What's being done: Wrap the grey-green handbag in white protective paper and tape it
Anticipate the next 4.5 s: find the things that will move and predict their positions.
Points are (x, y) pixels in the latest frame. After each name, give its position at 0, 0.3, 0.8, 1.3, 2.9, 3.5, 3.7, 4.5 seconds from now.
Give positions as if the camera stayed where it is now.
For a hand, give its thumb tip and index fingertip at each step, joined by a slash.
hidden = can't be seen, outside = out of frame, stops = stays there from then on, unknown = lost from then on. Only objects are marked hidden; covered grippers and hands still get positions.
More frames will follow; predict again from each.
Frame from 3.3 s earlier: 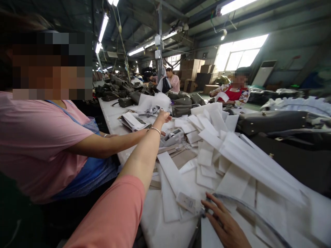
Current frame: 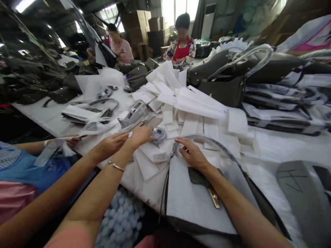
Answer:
grey-green handbag with white paper cover: (207, 194) (207, 194) (211, 191) (210, 191) (177, 201) stops
coiled strap in plastic wrap: (158, 134) (160, 135) (188, 148) (188, 147) hidden hidden hidden (194, 156)
left hand: (152, 137)/(152, 131) (157, 132)/(156, 128) (182, 141)/(182, 139) (182, 141)/(183, 135) (133, 171)/(137, 164) (116, 179)/(119, 183) (85, 156)/(104, 154) (184, 150)/(181, 149)
right hand: (182, 150)/(176, 142) (198, 139)/(194, 134) (203, 140)/(200, 136) (203, 140)/(201, 140) (141, 159)/(143, 161) (152, 141)/(150, 141) (159, 147)/(156, 146) (179, 130)/(180, 130)

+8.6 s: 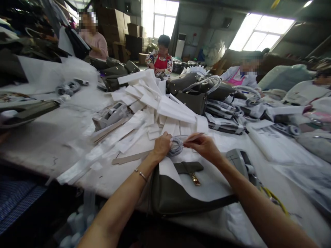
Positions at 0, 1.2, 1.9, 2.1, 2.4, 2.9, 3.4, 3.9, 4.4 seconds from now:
grey-green handbag with white paper cover: (190, 183) (191, 189) (188, 185) (188, 190) stops
coiled strap in plastic wrap: (175, 146) (174, 152) (174, 152) (175, 156) (174, 154) (174, 155) (175, 157) hidden hidden
brown cardboard strip: (190, 140) (182, 149) (176, 137) (176, 139) (175, 139) (175, 144) (174, 148) (171, 147) hidden
left hand: (170, 141)/(171, 139) (173, 133)/(170, 145) (177, 138)/(174, 144) (176, 141)/(174, 147) (175, 141)/(173, 146) (177, 152)/(174, 150) (177, 154)/(174, 153) (176, 153)/(172, 152) (176, 151)/(174, 151)
right hand: (185, 144)/(186, 143) (183, 145)/(176, 142) (179, 146)/(174, 148) (177, 146)/(178, 147) (175, 148)/(178, 142) (177, 148)/(177, 150) (179, 149)/(173, 151) (177, 150)/(172, 147) (177, 149)/(173, 148)

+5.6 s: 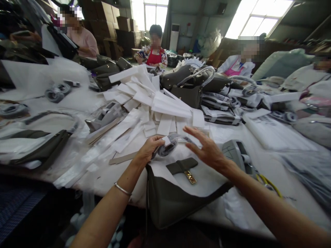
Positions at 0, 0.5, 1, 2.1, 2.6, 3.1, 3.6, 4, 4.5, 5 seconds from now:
grey-green handbag with white paper cover: (184, 185) (174, 182) (174, 182) (183, 189) (188, 189) (194, 172) (187, 173) (185, 173) (177, 173) (177, 173)
coiled strap in plastic wrap: (166, 146) (165, 144) (164, 143) (166, 145) (165, 149) (172, 139) (169, 140) stops
left hand: (166, 143)/(166, 140) (164, 143)/(165, 138) (163, 141)/(163, 137) (165, 144)/(162, 140) (161, 138)/(162, 136) (157, 146)/(161, 139) (170, 185)/(174, 184) (179, 207)/(184, 174) (153, 185)/(173, 175) (169, 205)/(181, 178)
right hand: (188, 145)/(186, 130) (264, 175)/(258, 178) (276, 191)/(275, 198) (165, 146)/(170, 152) (166, 138)/(156, 134) (179, 143)/(173, 129) (202, 190)/(196, 167) (202, 206)/(192, 175) (191, 181)/(179, 174) (195, 152)/(191, 147)

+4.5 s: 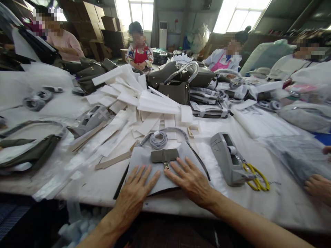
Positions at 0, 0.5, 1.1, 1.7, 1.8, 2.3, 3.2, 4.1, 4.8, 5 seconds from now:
white rectangular foam pad: (186, 114) (186, 114) (192, 106) (157, 173) (156, 173) (159, 176) (164, 180) (158, 182) stops
thin translucent white paper strip: hidden hidden hidden hidden hidden hidden hidden (96, 158) (178, 181) (158, 183)
left hand: (140, 186)/(160, 173) (161, 203)/(170, 175) (169, 207)/(172, 177) (158, 195)/(166, 183) (155, 198)/(162, 187) (155, 202)/(161, 195) (160, 198)/(170, 185) (169, 202)/(173, 190) (162, 199)/(171, 188) (163, 198)/(172, 186)
right hand: (179, 178)/(166, 172) (181, 148)/(178, 144) (188, 110)/(190, 107) (178, 178)/(163, 171) (180, 180)/(163, 172) (172, 194)/(166, 176) (180, 175)/(176, 173) (108, 148)/(105, 147) (159, 165)/(159, 161) (171, 175)/(166, 175)

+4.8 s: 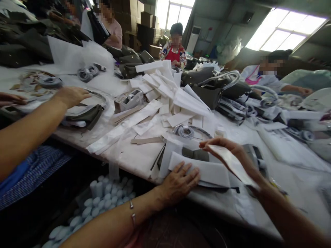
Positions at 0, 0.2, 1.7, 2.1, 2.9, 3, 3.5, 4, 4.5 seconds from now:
grey-green handbag with white paper cover: (194, 164) (194, 164) (194, 164) (194, 163) (199, 165) (199, 165) (203, 168) stops
white rectangular foam pad: (199, 170) (199, 170) (199, 170) (197, 166) (202, 167) (202, 168) (211, 175) stops
thin translucent white paper strip: (233, 165) (189, 169) (189, 179) (192, 171) (190, 167) (190, 167) (190, 167) (188, 167) (196, 173)
white foam rod: hidden hidden (105, 230) (168, 192) (197, 184) (200, 185) hidden hidden hidden
left hand: (191, 184)/(200, 177) (192, 183)/(201, 175) (80, 199)/(81, 204) (137, 166)/(130, 166) (160, 175)/(159, 177) (162, 174)/(159, 177) (189, 192)/(195, 188) (196, 179)/(199, 173) (198, 185)/(205, 179)
right hand: (207, 150)/(205, 147) (202, 165)/(197, 164) (203, 166)/(196, 164) (202, 179)/(199, 172) (204, 192)/(200, 170) (204, 193)/(197, 169) (201, 181)/(194, 168) (202, 181)/(194, 166) (216, 184)/(206, 170)

